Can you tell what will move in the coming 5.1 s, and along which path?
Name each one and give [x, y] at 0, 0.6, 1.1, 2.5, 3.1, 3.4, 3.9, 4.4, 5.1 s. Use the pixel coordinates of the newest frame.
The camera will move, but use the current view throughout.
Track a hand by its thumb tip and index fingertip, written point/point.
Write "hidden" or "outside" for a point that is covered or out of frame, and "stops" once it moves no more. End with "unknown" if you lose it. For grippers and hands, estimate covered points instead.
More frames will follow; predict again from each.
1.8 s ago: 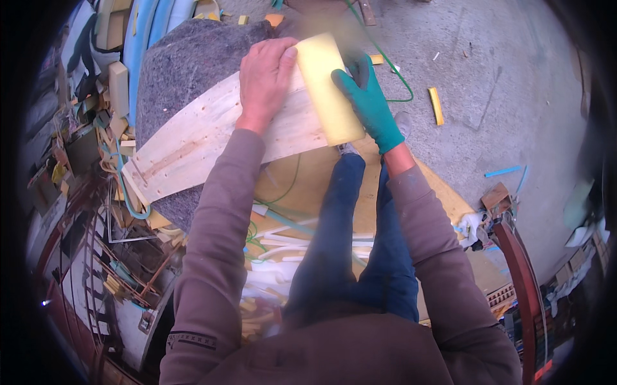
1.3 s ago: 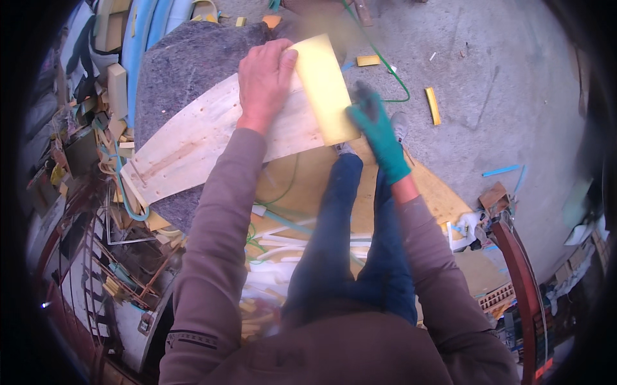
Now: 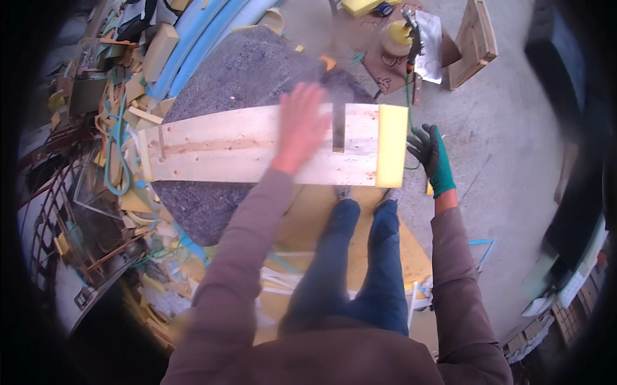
curved wooden panel with yellow foam ends: [270, 144] [274, 148] [266, 182] [253, 137] [255, 136] [264, 127] [270, 133] [247, 123] [246, 117]
glue spray gun with yellow-lidded cup: [403, 37] [403, 37] [403, 37] [406, 35] [421, 50] [446, 135] [421, 223] [406, 187] [412, 185]
left hand: [328, 116]/[319, 91] [272, 135]/[267, 108] [221, 194]/[221, 179] [255, 181]/[239, 138] [258, 143]/[236, 114] [288, 89]/[263, 65] [292, 110]/[272, 72] [255, 182]/[240, 145] [256, 180]/[242, 144]
right hand: [432, 127]/[419, 124] [390, 148]/[389, 133] [391, 190]/[397, 158] [398, 56]/[416, 38] [415, 62]/[422, 53] [439, 147]/[452, 132] [411, 212]/[419, 197] [389, 162]/[394, 153] [405, 150]/[408, 144]

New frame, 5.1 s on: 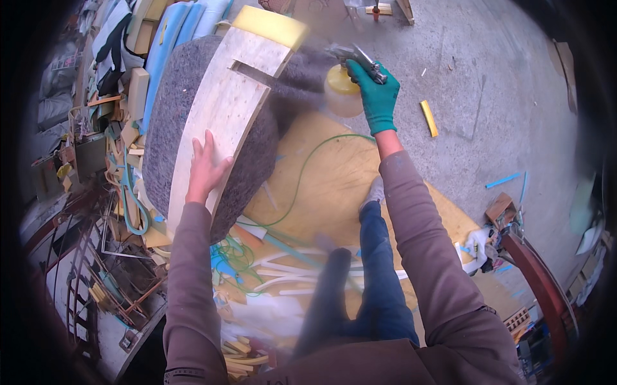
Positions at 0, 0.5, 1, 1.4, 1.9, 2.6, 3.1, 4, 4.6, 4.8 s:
curved wooden panel with yellow foam ends: [222, 117] [223, 115] [221, 134] stops
glue spray gun with yellow-lidded cup: [349, 79] [344, 91] [342, 107] [324, 127] [298, 159] [273, 200] [262, 221] [247, 244] [238, 257] [236, 261]
left hand: [228, 160]/[205, 129] [229, 156]/[206, 127] [220, 161]/[207, 146] [276, 276]/[276, 279] [300, 303]/[303, 300] [319, 311]/[322, 310] stops
right hand: [351, 66]/[354, 62] [346, 83]/[348, 80] [340, 102]/[345, 100] [320, 125]/[326, 123] [293, 164]/[298, 158] [267, 211]/[270, 205] [253, 230]/[257, 223] [240, 251]/[245, 243] [231, 264]/[235, 256] [230, 266]/[233, 259]

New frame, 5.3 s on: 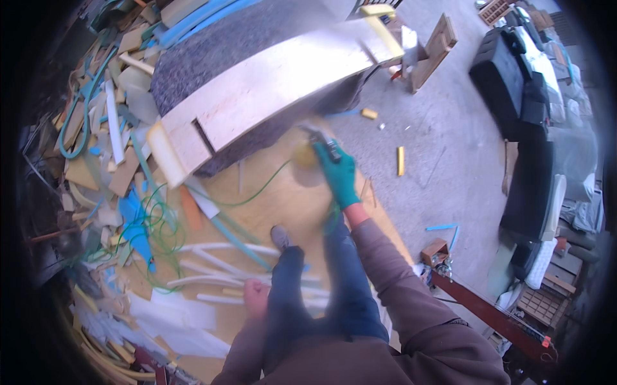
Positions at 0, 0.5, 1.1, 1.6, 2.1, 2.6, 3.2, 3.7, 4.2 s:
glue spray gun with yellow-lidded cup: [313, 152] [415, 63] [395, 31] hidden hidden hidden hidden hidden hidden
long green foam strip: [241, 244] [241, 244] [241, 244] [241, 244] [243, 249] [233, 322] [264, 262] [281, 221] [300, 203]
left hand: [263, 287]/[260, 283] [264, 313]/[263, 308] [340, 303]/[342, 302] [343, 303]/[340, 298] [273, 264]/[269, 264] [268, 348]/[266, 347] [242, 329]/[236, 302] [322, 277]/[307, 276] [269, 299]/[255, 293]
right hand: [316, 146]/[322, 141] [423, 56]/[422, 61] [405, 37]/[404, 35] [421, 100]/[420, 99] [369, 193]/[363, 184] [319, 251]/[306, 241] [292, 284]/[288, 278] [285, 229]/[275, 226] [356, 117]/[338, 118]

